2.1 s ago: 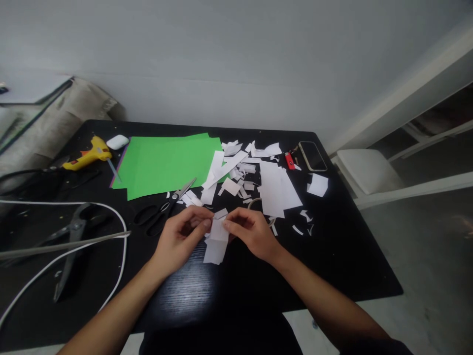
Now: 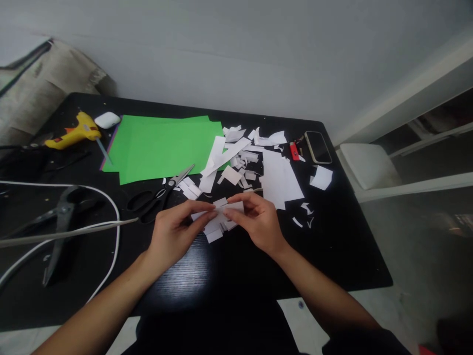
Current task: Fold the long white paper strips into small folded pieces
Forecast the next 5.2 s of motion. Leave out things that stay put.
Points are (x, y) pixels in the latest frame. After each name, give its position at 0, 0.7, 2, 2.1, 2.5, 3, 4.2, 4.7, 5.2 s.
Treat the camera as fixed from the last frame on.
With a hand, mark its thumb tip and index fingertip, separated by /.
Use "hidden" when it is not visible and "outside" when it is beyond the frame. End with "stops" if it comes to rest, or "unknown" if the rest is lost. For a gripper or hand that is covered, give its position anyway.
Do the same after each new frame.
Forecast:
long white paper strip: (224, 212) (224, 208) (222, 225) (216, 223) (215, 208) (217, 208) (217, 243) (210, 242) (216, 252)
left hand: (213, 214)/(213, 210) (210, 209)/(210, 206) (213, 212)/(214, 211) (212, 209)/(211, 208) (212, 211)/(210, 208) (213, 216)/(215, 210) (217, 216)/(215, 223) (212, 214)/(208, 222) (217, 221)/(213, 228)
right hand: (224, 212)/(228, 203) (232, 197)/(229, 199) (226, 200)/(215, 210) (226, 201)/(218, 208) (221, 212)/(225, 209) (223, 213)/(221, 209) (219, 220)/(223, 218) (223, 218)/(229, 218) (216, 225)/(220, 227)

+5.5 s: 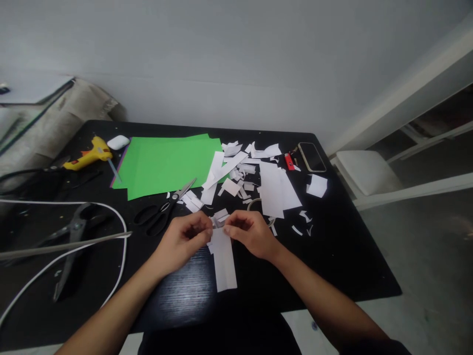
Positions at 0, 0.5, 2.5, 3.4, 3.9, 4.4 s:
long white paper strip: (224, 257) (223, 245) (216, 228) (216, 228) (216, 229) (219, 226)
left hand: (212, 230)/(210, 238) (203, 222)/(203, 229) unknown
right hand: (221, 229)/(225, 232) (225, 218)/(229, 223) (219, 223)/(223, 222) (219, 225)/(224, 224) (219, 224)/(225, 225) (223, 217)/(224, 217)

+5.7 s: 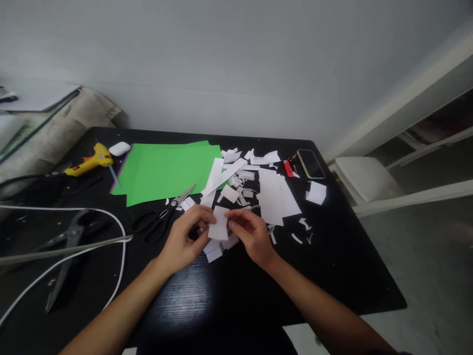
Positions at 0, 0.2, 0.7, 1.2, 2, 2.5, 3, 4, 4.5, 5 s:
long white paper strip: (220, 223) (219, 218) (219, 224) (220, 225) (213, 229) (218, 233) (220, 246) (218, 234) (219, 231) (223, 236)
left hand: (210, 228)/(216, 225) (213, 225)/(216, 224) (216, 224)/(212, 214) (216, 224)/(213, 216) (214, 221)/(204, 205) (216, 224)/(210, 212) (217, 224)/(218, 222) (219, 225)/(217, 222) (218, 225)/(219, 222) (218, 227)/(220, 228)
right hand: (228, 223)/(225, 217) (227, 225)/(227, 211) (228, 222)/(226, 213) (227, 219)/(228, 213) (221, 230)/(219, 219) (218, 232)/(222, 219) (220, 227)/(222, 222) (222, 226)/(225, 219) (221, 227)/(222, 221) (224, 230)/(225, 222)

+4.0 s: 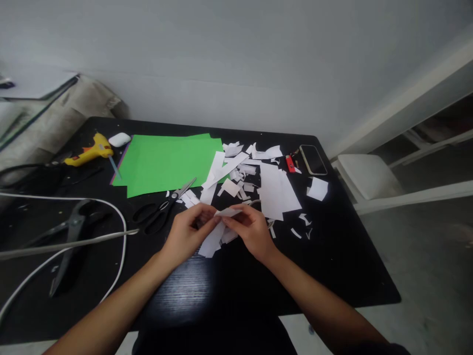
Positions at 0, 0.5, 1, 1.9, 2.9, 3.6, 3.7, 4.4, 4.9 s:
left hand: (220, 218)/(217, 215) (219, 218)/(219, 214) (218, 220)/(220, 221) (212, 218)/(214, 218) (218, 220)/(215, 216) (218, 221)/(221, 216) (218, 221)/(221, 216) (220, 221)/(218, 219) (222, 226)/(220, 224)
right hand: (222, 219)/(226, 212) (222, 220)/(222, 214) (224, 223)/(225, 214) (223, 223)/(223, 211) (220, 226)/(226, 214) (222, 226)/(227, 215) (222, 226)/(227, 216) (224, 224)/(225, 216) (224, 226)/(222, 221)

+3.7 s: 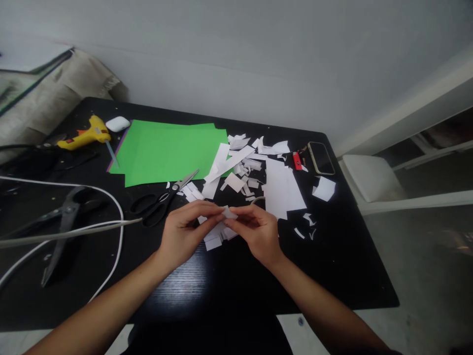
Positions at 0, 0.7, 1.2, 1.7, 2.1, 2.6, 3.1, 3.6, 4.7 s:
long white paper strip: (225, 215) (224, 218) (222, 226) (220, 228) (218, 231) (216, 234) (225, 218) (224, 220) (221, 226)
left hand: (221, 217)/(224, 212) (223, 217)/(221, 215) (226, 223)/(224, 221) (226, 223)/(223, 222) (227, 220)/(222, 222) (226, 217)/(220, 223) (221, 222)/(221, 215) (220, 220)/(221, 218) (224, 216)/(221, 212)
right hand: (225, 222)/(230, 212) (228, 221)/(229, 213) (227, 223)/(226, 218) (225, 226)/(225, 220) (224, 227)/(223, 222) (225, 225)/(226, 220) (228, 219)/(230, 214) (227, 218)/(229, 214) (232, 204)/(222, 218)

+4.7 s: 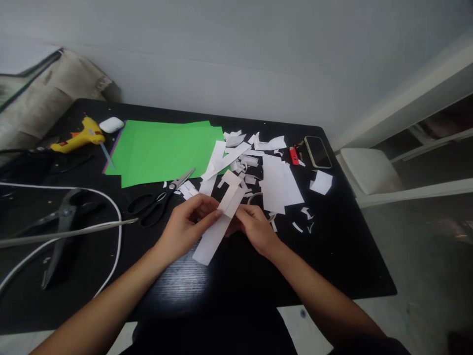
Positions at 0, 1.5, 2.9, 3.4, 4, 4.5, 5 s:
left hand: (221, 213)/(219, 209) (221, 211)/(215, 213) (216, 209)/(213, 202) (217, 213)/(212, 210) (217, 212)/(210, 212) (218, 213)/(210, 215) (220, 215)/(213, 212)
right hand: (228, 201)/(220, 215) (221, 214)/(225, 211) (227, 216)/(222, 210) (222, 223)/(224, 214) (227, 214)/(222, 210) (225, 216)/(223, 212) (224, 218)/(224, 213)

